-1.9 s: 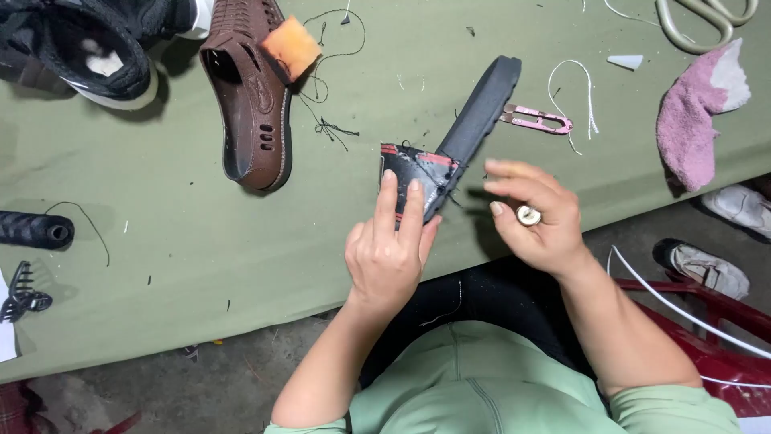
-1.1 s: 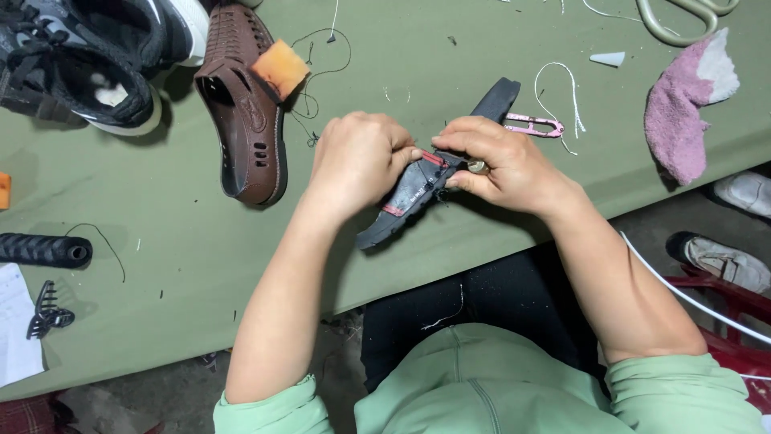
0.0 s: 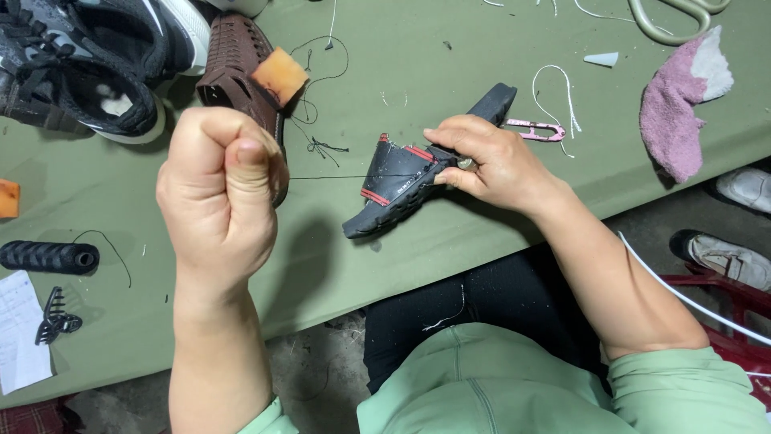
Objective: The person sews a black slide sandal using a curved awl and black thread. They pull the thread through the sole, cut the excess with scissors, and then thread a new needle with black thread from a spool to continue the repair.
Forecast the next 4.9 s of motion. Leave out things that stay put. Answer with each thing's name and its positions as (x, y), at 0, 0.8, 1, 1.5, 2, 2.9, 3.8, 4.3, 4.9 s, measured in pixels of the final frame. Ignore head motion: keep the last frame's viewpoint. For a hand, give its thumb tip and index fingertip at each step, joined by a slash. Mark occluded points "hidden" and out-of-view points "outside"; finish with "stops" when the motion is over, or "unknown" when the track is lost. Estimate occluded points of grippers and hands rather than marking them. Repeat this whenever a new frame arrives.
length of black thread: (328, 177) (365, 172) (405, 176) (406, 173) (357, 137) (320, 147) (324, 177) (332, 179) (312, 189)
left hand: (247, 135)/(259, 162) (338, 169)/(342, 158) (404, 180)/(405, 174) (396, 146)/(401, 152) (311, 115)/(315, 124) (180, 121)/(213, 128) (220, 217)/(221, 206) (294, 192)/(285, 181) (179, 219)/(183, 227)

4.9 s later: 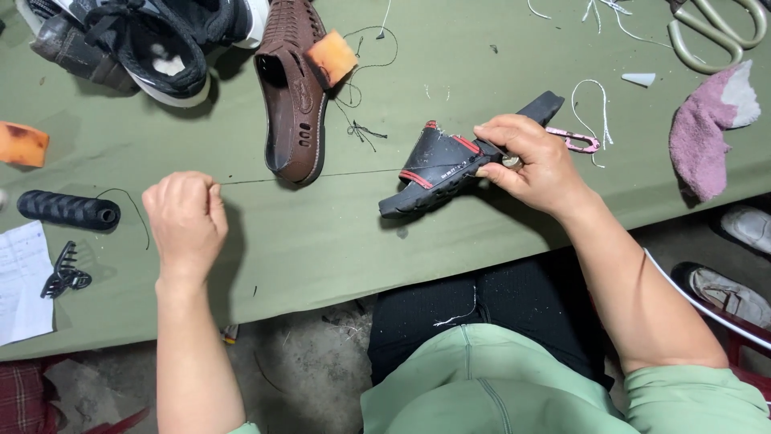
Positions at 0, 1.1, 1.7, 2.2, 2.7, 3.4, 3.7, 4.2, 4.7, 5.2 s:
black slide sandal with red trim: (464, 159) (464, 159) (483, 150) (476, 135) stops
sewing awl: (510, 160) (512, 161) (545, 177) (480, 207) (476, 194) (477, 207) (476, 200) stops
length of black thread: (337, 174) (323, 195) stops
left hand: (211, 183)/(213, 192) (410, 176)/(412, 172) (446, 174)/(441, 161) (432, 157)/(428, 142) (438, 158)/(431, 137) (445, 173)/(439, 154) (445, 175)/(441, 158) stops
right hand: (474, 168)/(478, 133) (477, 169)/(481, 132) (532, 181)/(546, 138) (475, 217)/(470, 189) (471, 203)/(465, 178) (476, 218)/(465, 206) (468, 204)/(462, 186) (466, 202)/(463, 185) (467, 206)/(463, 186) (475, 206)/(468, 217)

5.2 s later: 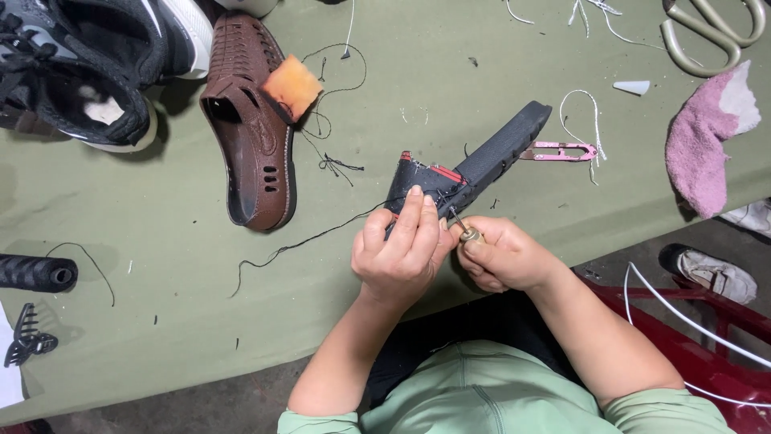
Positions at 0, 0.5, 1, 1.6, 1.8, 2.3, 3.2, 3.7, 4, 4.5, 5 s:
black slide sandal with red trim: (459, 178) (458, 180) (471, 195) (479, 194) (476, 191) (471, 193) (462, 193) (462, 192) (470, 195) stops
length of black thread: (310, 239) (310, 239) (310, 239) (309, 263) (313, 262) (312, 261) (367, 218) (394, 220) (339, 231) (348, 236) (355, 277)
left hand: (439, 222)/(429, 203) (435, 224)/(428, 204) (439, 238)/(437, 218) (442, 204)/(438, 208) (440, 205)/(432, 210) (433, 217)/(430, 221) (336, 218)/(337, 241) (380, 223)/(384, 222) (441, 215)/(434, 204) (441, 210)/(428, 224) (464, 244)/(451, 252)
right hand: (467, 244)/(460, 255) (455, 239)/(456, 221) (446, 257)/(450, 236) (456, 246)/(465, 227) (455, 246)/(462, 225) (461, 247)/(457, 230) (465, 244)/(452, 224) stops

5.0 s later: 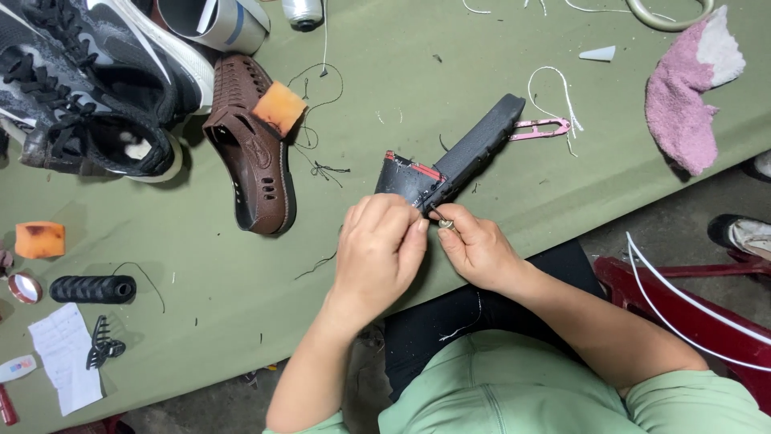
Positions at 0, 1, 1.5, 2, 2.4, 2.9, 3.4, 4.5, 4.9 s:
black slide sandal with red trim: (438, 175) (440, 175) (439, 176) (432, 176) (433, 182) (443, 186) (453, 186) (432, 144) (424, 145)
sewing awl: (445, 223) (446, 223) (452, 228) (453, 228) (455, 236) (463, 243) (464, 250) (577, 234) (542, 225)
length of black thread: (328, 258) (301, 274) (320, 259) (315, 257) (316, 258) (322, 257) (335, 253) (459, 183) (437, 185)
left hand: (420, 220)/(414, 229) (405, 206)/(399, 192) (418, 218)/(409, 208) (412, 215)/(414, 221) (425, 224)/(415, 228) (433, 233)/(423, 228) (436, 233)/(425, 230) (379, 197)/(372, 193) (389, 200)/(371, 190)
right hand: (444, 227)/(433, 214) (446, 227)/(434, 216) (451, 230)/(438, 218) (458, 229)/(438, 220) (459, 237)/(435, 227) (465, 248)/(450, 238) (469, 256)/(450, 253) (588, 237)/(567, 229) (515, 217)/(515, 210)

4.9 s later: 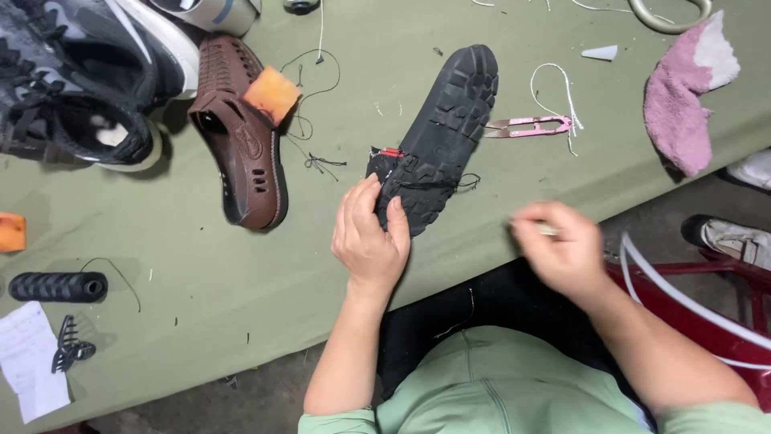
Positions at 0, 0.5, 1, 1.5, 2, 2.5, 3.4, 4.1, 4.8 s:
black slide sandal with red trim: (434, 142) (430, 149) (421, 145) (428, 147) (431, 151) (426, 150) (424, 150) (437, 156) (383, 146)
sewing awl: (545, 228) (444, 200) (452, 308) (559, 355) (574, 322) (634, 297) (460, 193) (471, 226) (483, 263)
length of black thread: (446, 184) (418, 191) (408, 286) (469, 318) (471, 287) (471, 287) (414, 215) (442, 211) (442, 266)
left hand: (394, 198)/(376, 187) (408, 212)/(382, 200) (386, 193)/(343, 183) (395, 193)/(356, 183) (391, 199)/(361, 186) (386, 200)/(362, 191) (393, 203)/(373, 195) (400, 213)/(379, 202) (370, 201)/(357, 196)
right hand: (518, 220)/(518, 212) (435, 188)/(426, 185) (434, 314)/(434, 318) (539, 369)/(538, 375) (550, 330)/(531, 300) (626, 314)/(636, 311) (436, 188)/(441, 188) (451, 223)/(440, 213) (468, 257)/(449, 252)

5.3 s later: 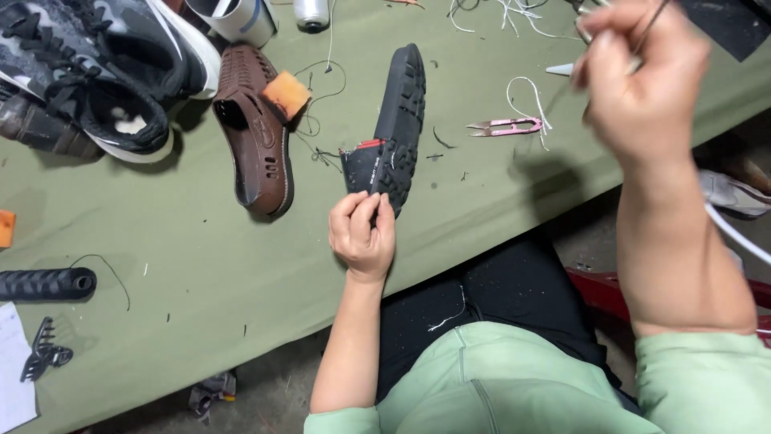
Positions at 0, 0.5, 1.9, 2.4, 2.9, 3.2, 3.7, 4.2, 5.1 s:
black slide sandal with red trim: (390, 135) (408, 144) (412, 146) (413, 143) (414, 145) (416, 149) (416, 170) (399, 173) (404, 175)
sewing awl: (632, 54) (528, 65) (482, 126) (560, 62) (543, 90) (475, 155) (452, 196) (433, 230) (445, 196)
length of black thread: (576, 75) (478, 104) stops
left hand: (380, 194)/(375, 198) (398, 202)/(399, 206) (405, 209)/(406, 210) (400, 206)/(401, 208) (402, 207)/(402, 209) (407, 213)/(406, 215) (358, 196)/(364, 190) (372, 228)/(368, 228) (396, 204)/(384, 198)
right hand: (610, 36)/(589, 27) (503, 66)/(499, 63) (456, 119)/(452, 119) (548, 69)/(554, 34) (519, 88)/(518, 85) (453, 153)/(440, 140) (462, 204)/(448, 164) (427, 233)/(421, 222) (416, 185)/(419, 189)

